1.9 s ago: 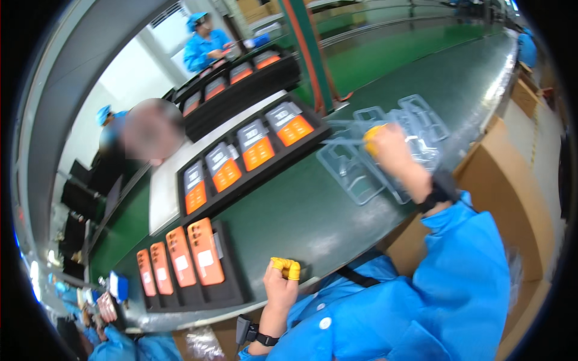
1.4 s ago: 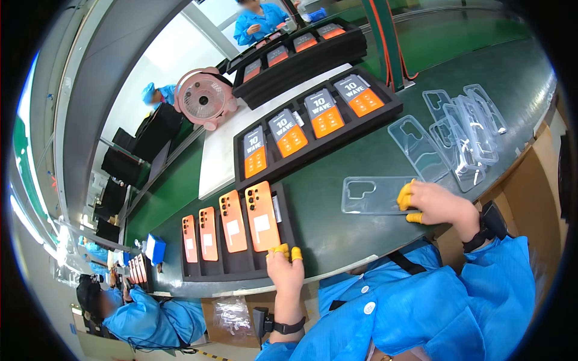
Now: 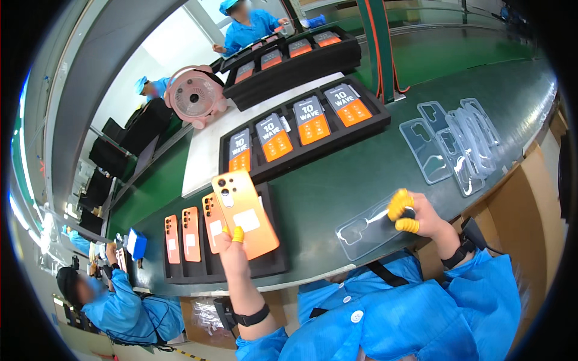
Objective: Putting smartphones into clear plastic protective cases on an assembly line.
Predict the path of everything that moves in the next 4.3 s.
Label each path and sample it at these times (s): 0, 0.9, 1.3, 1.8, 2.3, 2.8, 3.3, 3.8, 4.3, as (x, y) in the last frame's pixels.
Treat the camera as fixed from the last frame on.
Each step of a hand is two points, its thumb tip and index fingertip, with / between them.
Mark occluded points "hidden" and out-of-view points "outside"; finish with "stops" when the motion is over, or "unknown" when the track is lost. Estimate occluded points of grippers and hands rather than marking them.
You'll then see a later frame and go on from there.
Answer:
orange smartphone: (246, 215) (365, 222) (346, 221) (341, 218) (319, 222) (238, 235) (254, 229) stops
orange smartphone: (213, 221) (213, 221) (213, 221) (213, 221) (213, 221) (213, 221) (213, 221) (215, 219) (268, 219)
clear plastic phone case: (372, 229) (365, 225) (346, 221) (341, 218) (319, 222) (238, 235) (254, 229) stops
clear plastic phone case: (426, 151) (426, 151) (426, 151) (426, 151) (426, 151) (422, 146) (368, 205) (370, 219) (367, 225)
left hand: (238, 227)/(237, 215) (352, 254)/(327, 215) (347, 253)/(319, 222) (321, 237)/(310, 223) (333, 252)/(331, 245) (232, 255)/(239, 255) (242, 236)/(227, 234) (208, 228)/(202, 230) (250, 229)/(258, 223)
right hand: (392, 228)/(392, 213) (374, 248)/(357, 198) (343, 241)/(355, 188) (344, 234)/(346, 191) (324, 247)/(319, 219) (416, 168)/(417, 152) (381, 228)/(372, 218) (380, 200)/(374, 194) (358, 205)/(361, 174)

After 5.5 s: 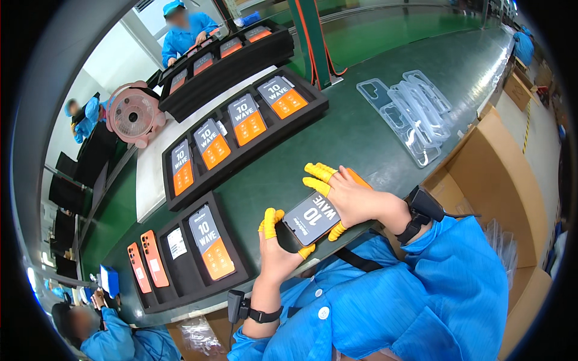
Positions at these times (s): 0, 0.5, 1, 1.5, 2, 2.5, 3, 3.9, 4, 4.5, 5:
orange smartphone: (323, 209) (296, 224) (294, 222) (281, 231) (212, 234) (177, 265) (181, 262) stops
orange smartphone: (154, 259) (154, 259) (154, 259) (154, 259) (154, 259) (154, 259) (154, 259) (147, 266) (138, 258) (257, 202) (299, 221)
clear plastic phone case: (323, 212) (297, 222) (295, 220) (285, 228) (215, 232) (178, 264) stops
clear plastic phone case: hidden hidden hidden hidden hidden (408, 113) (307, 205) (339, 150) (315, 175) (303, 196) (303, 196)
left hand: (311, 245)/(272, 210) (299, 248)/(284, 230) (287, 237)/(278, 232) (323, 263)/(308, 231) (234, 266)/(236, 264) (173, 279)/(177, 275) (148, 269)/(140, 274) (142, 265)/(146, 265) (134, 259)/(139, 254) (254, 217)/(259, 204) (297, 239)/(256, 217)
right hand: (334, 231)/(310, 180) (304, 238)/(301, 186) (306, 235)/(300, 187) (287, 251)/(290, 215) (275, 231)/(278, 184) (403, 121)/(402, 110) (325, 218)/(312, 211) (293, 176)/(285, 175) (282, 223)/(280, 219) (258, 203)/(256, 189) (320, 213)/(304, 204)

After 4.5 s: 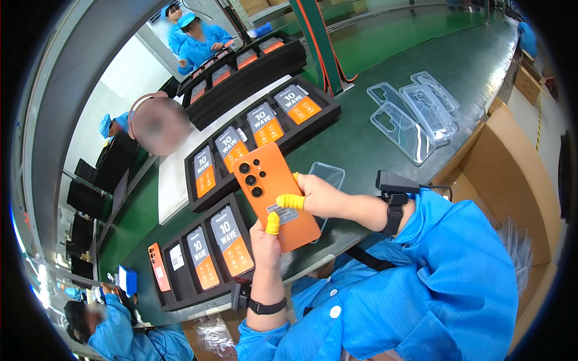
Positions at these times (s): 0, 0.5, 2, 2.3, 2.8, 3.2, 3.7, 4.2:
orange smartphone: (276, 199) (316, 218) (302, 216) (300, 215) (304, 218) (301, 217) (301, 213) (286, 216)
clear plastic phone case: (323, 188) (323, 188) (300, 215) (297, 214) (302, 218) (299, 216) (300, 212) (286, 216)
left hand: (273, 214)/(278, 203) (314, 238)/(275, 217) (317, 255)/(268, 222) (297, 235)/(284, 227) (291, 233)/(279, 225) (287, 231)/(275, 222) (320, 252)/(305, 221) (309, 250)/(305, 243)
right hand: (277, 201)/(275, 189) (336, 212)/(321, 203) (320, 234)/(308, 184) (316, 234)/(313, 178) (321, 223)/(326, 196) (316, 224)/(326, 200) (311, 229)/(311, 211) (313, 225)/(316, 201)

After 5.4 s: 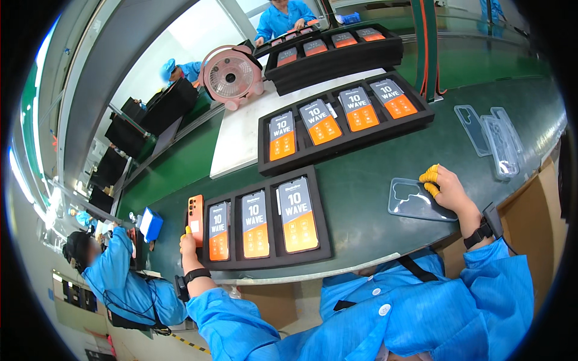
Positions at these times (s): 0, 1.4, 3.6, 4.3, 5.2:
orange smartphone: (195, 220) (431, 193) (391, 181) (197, 227) (200, 235)
clear plastic phone case: (423, 200) (426, 197) (389, 182) (197, 227) (200, 235)
left hand: (185, 226)/(187, 232) (397, 229)/(385, 190) (405, 237)/(400, 208) (183, 248)/(190, 244) (187, 253)/(187, 253)
right hand: (428, 186)/(424, 179) (422, 214)/(433, 166) (405, 190)/(401, 181) (400, 172)/(401, 161) (342, 231)/(348, 205)

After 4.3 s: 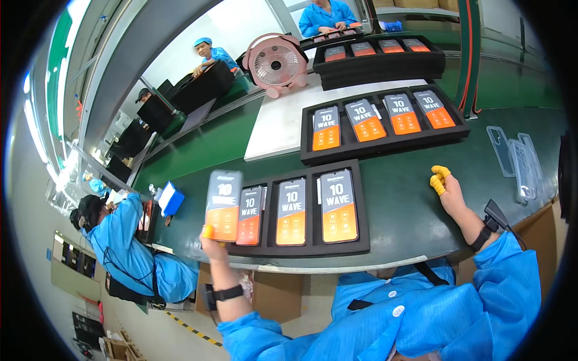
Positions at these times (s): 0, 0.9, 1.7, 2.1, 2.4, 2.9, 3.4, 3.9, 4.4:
orange smartphone: (339, 206) (339, 206) (433, 103) (439, 105) stops
orange smartphone: (291, 212) (291, 212) (392, 107) (403, 109) (409, 108) stops
orange smartphone: (250, 216) (250, 216) (348, 111) (364, 116) (370, 115) stops
orange smartphone: (223, 206) (221, 215) (299, 115) (324, 125) (333, 121) stops
black foam phone tray: (294, 211) (286, 209) (374, 110) (381, 115) stops
clear plastic phone case: (501, 151) (501, 151) (501, 151) (501, 151) (501, 151) (501, 151) (501, 151) (470, 181) (475, 177)
small pile of clear cases: (526, 167) (526, 167) (526, 167) (526, 167) (526, 167) (526, 167) (526, 167) (502, 180) (502, 182)
left hand: (205, 224)/(214, 221) (204, 232)/(204, 232) (263, 136)/(268, 134) (278, 149)/(282, 142) (267, 150)/(270, 146) (266, 150)/(258, 144) (445, 185)/(445, 157) (470, 191)/(470, 156) (472, 186)/(470, 155)
right hand: (431, 180)/(433, 170) (371, 229)/(379, 204) (454, 112)/(456, 104) (458, 111)/(460, 106) (457, 111)/(461, 107) (505, 230)/(513, 216) (531, 168)/(540, 165) (503, 166)/(509, 153) (495, 344)/(515, 323)

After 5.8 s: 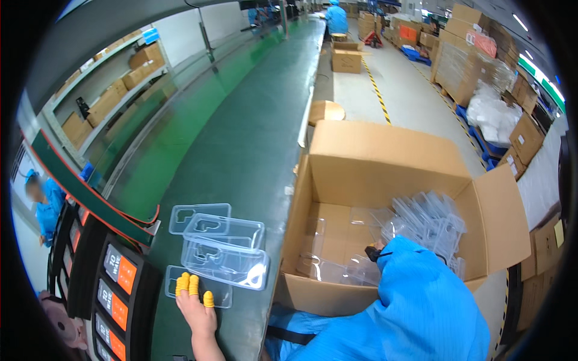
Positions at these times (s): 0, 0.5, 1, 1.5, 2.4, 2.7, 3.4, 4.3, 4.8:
bunch of clear plastic cases: hidden hidden hidden (359, 244) (150, 201) (153, 201) (195, 152) (206, 237) (206, 237)
left hand: (209, 292)/(193, 277) (212, 290)/(197, 279) (212, 290)/(198, 278) (209, 289)/(197, 278) (220, 284)/(201, 271) (217, 286)/(199, 272) (219, 288)/(202, 273) (217, 288)/(201, 273) (239, 295)/(199, 270)
right hand: (378, 266)/(368, 253) (385, 264)/(378, 254) (388, 270)/(383, 263) (368, 252)/(363, 246) (175, 216)/(153, 207) (170, 215)/(157, 206) (201, 177)/(185, 167) (204, 239)/(188, 230) (220, 197)/(197, 176)

